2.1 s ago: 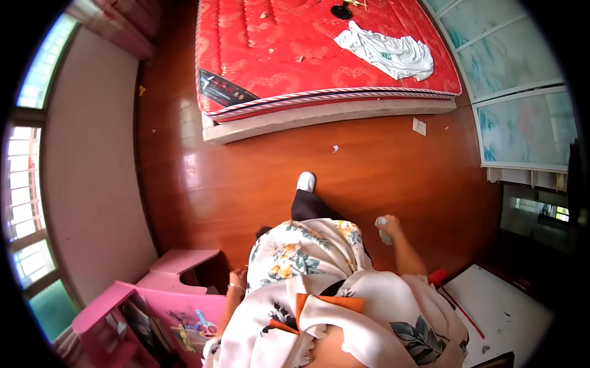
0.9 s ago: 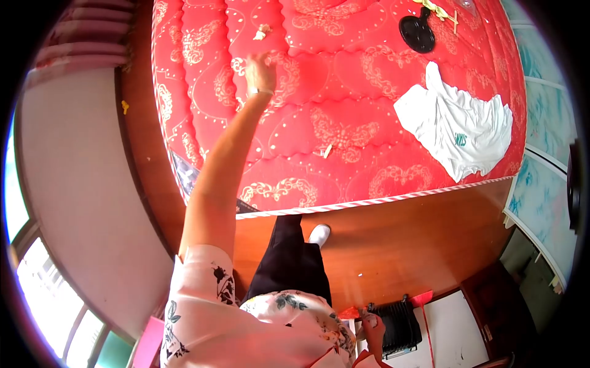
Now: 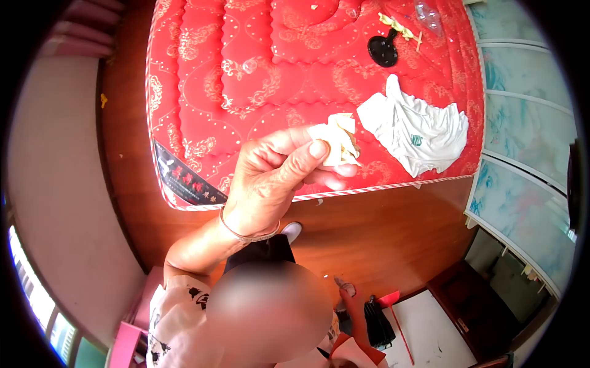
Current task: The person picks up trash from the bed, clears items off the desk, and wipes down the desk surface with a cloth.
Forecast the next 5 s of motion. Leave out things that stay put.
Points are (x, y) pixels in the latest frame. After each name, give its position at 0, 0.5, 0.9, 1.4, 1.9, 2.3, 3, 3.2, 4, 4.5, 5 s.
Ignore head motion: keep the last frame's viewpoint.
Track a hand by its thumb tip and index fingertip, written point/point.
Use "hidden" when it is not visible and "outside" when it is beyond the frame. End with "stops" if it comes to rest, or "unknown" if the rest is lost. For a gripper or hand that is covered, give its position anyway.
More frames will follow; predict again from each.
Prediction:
crumpled cream tissue: (337, 140) outside (382, 362) (322, 213) stops
grey-white cleaning cloth: (347, 287) (358, 300) hidden hidden hidden (373, 282) (353, 270) (338, 281) (222, 329) (196, 361) (208, 352)
left hand: (315, 141)/(340, 135) outside (374, 355)/(379, 352) unknown
right hand: (341, 291)/(347, 285) (354, 302)/(359, 296) (340, 309)/(339, 306) (347, 302)/(347, 299) (348, 285)/(353, 282) (372, 279)/(374, 273) (347, 272)/(350, 262) (332, 281)/(337, 273) (221, 332)/(216, 325) (198, 363)/(195, 358) (210, 354)/(206, 349)

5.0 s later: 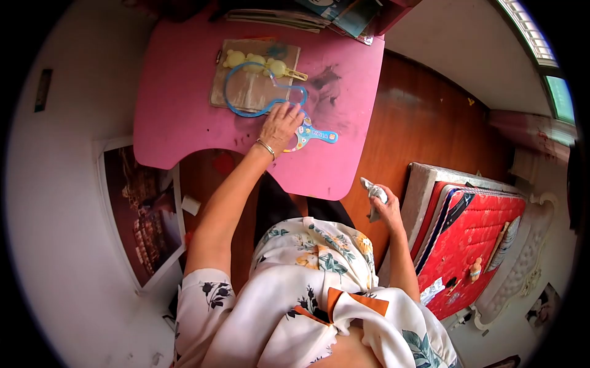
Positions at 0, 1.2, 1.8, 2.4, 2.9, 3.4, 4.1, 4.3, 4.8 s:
grey-white cleaning cloth: (375, 195) (369, 204) (367, 212) stops
multicolored toy fan with blue handle: (304, 134) (321, 123) (322, 139) (304, 117) (272, 92) (261, 106) (276, 72) (269, 69) (227, 80)
blue-rimmed clear toy fan: (256, 90) (256, 90) (256, 90) (256, 90) (255, 87) (243, 100) (250, 101) (260, 105) (241, 115)
yellow three-bear plastic mold: (259, 64) (259, 64) (259, 64) (259, 64) (259, 64) (232, 75) (231, 102) (231, 109) (231, 126)
left hand: (293, 126)/(301, 113) (319, 126)/(334, 117) (320, 123)/(338, 112) (295, 115)/(312, 93) (276, 85)/(291, 72) (273, 91)/(279, 82) (274, 59)/(267, 55) (269, 63)/(265, 59) (231, 76)/(220, 75)
right hand: (373, 198)/(374, 188) (368, 204)/(369, 196) (365, 211)/(367, 204) (366, 212)/(369, 204) (364, 216)/(368, 208) stops

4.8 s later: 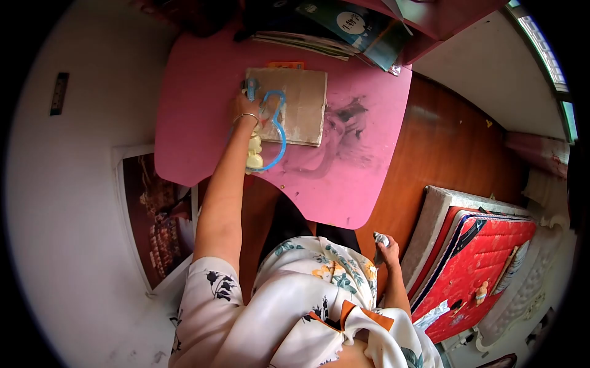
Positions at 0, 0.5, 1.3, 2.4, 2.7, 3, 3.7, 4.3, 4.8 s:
grey-white cleaning cloth: (381, 244) (388, 244) (385, 236) (378, 237) (383, 236) (387, 227) (387, 217) (378, 230) (380, 233)
multicolored toy fan with blue handle: (252, 103) (206, 151) (184, 183) (276, 52) (300, 50) (309, 41) (268, 67) (261, 114) (354, 147)
blue-rimmed clear toy fan: (265, 138) (241, 183) (122, 195) (323, 72) (349, 66) (357, 35) (339, 90) (362, 110) (362, 110)
yellow three-bear plastic mold: (254, 150) (247, 172) (122, 189) (325, 76) (342, 72) (331, 64) (304, 78) (292, 78) (292, 78)
worn brown notebook: (288, 106) (261, 118) (185, 133) (315, 17) (332, 22) (336, 20) (321, 20) stops
left hand: (256, 99)/(245, 97) (219, 130)/(224, 123) (151, 164)/(144, 155) (273, 17)/(275, 16) (312, 22)/(314, 20) (313, 2)/(305, 9) (266, 31)/(272, 37) (248, 75)/(252, 93) (361, 132)/(360, 133)
right hand: (379, 243)/(382, 237) (385, 244)/(389, 236) (382, 235)/(388, 227) (374, 238)/(380, 232) (380, 236)/(385, 230) (384, 227)/(389, 221) (386, 217)/(390, 210) (375, 230)/(380, 223) (378, 234)/(382, 228)

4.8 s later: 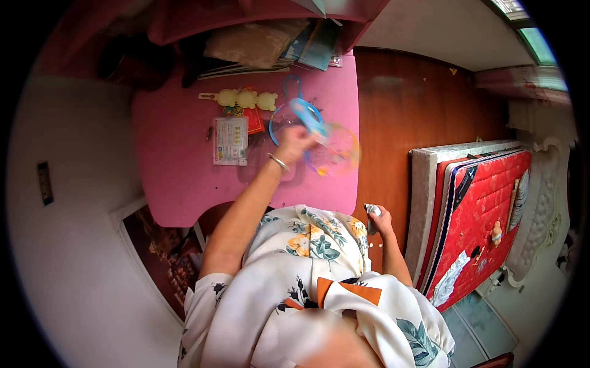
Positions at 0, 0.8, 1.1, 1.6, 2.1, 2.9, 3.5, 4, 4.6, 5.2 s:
grey-white cleaning cloth: (372, 213) (370, 227) (368, 227) (365, 226) (365, 227) (367, 220) (363, 217) (365, 222) (364, 214) (359, 215)
multicolored toy fan with blue handle: (325, 141) (363, 187) stops
blue-rimmed clear toy fan: (293, 120) (293, 120) (293, 120) (328, 146) (379, 178) (390, 188) stops
yellow three-bear plastic mold: (243, 99) (243, 99) (243, 99) (243, 99) (243, 99) (258, 91) (261, 52) (260, 36) (277, 74) (308, 33)
left hand: (319, 135)/(318, 136) (285, 130)/(274, 110) (303, 143)/(298, 112) (303, 147)/(296, 116) (347, 170)/(341, 148) (229, 108)/(229, 100) (248, 74)/(248, 79) (209, 48)/(205, 43) (224, 57)/(229, 57) (301, 163)/(314, 168)
right hand: (371, 214)/(374, 208) (366, 228)/(367, 224) (364, 228)/(365, 223) (363, 228)/(365, 223) (360, 230)/(362, 225) (364, 223)/(365, 217) (361, 220)/(362, 214) (360, 224)/(362, 219) (363, 217)/(364, 212) (357, 218)/(359, 213)

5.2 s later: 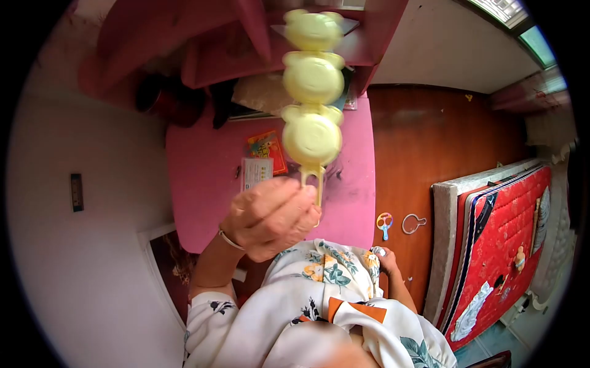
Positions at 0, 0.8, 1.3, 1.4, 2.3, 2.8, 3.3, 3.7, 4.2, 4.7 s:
yellow three-bear plastic mold: (313, 92) (315, 36) stops
small blue-handled scissors: hidden hidden hidden hidden (278, 141) (285, 137) (247, 94) (219, 65) stops
clear plastic piece: (235, 48) (235, 48) (235, 48) (235, 48) (235, 48) (235, 48) (235, 48) (235, 48) (236, 67) (399, 211)
left hand: (305, 203)/(312, 207) (356, 63)/(365, 57) (345, 130)/(350, 115) (325, 141)/(324, 132) (269, 151)/(260, 136) (279, 150)/(278, 131) (223, 63)/(207, 56) (243, 101)/(239, 89) (247, 90)/(248, 78) (274, 153)/(275, 142)

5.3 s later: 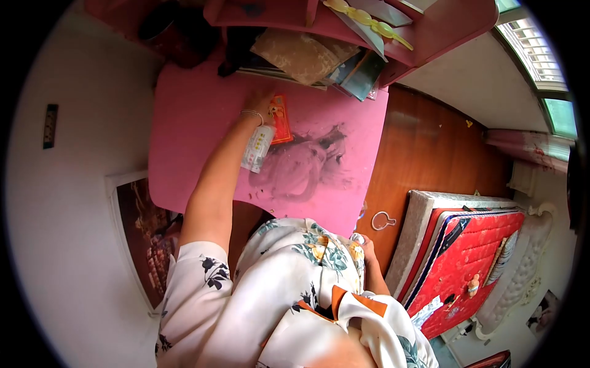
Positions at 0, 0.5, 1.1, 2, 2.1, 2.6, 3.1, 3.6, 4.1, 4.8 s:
orange printed packet: (277, 119) (279, 118) (250, 46) hidden hidden hidden outside stops
left hand: (269, 119)/(274, 89) (269, 117)/(266, 90) (219, 48)/(223, 41) (256, 67)/(253, 50) (250, 125)/(246, 110) (249, 166)/(237, 143) (251, 165)/(235, 142) (264, 170)/(246, 144) (266, 165)/(252, 139) (257, 11)/(252, 13)

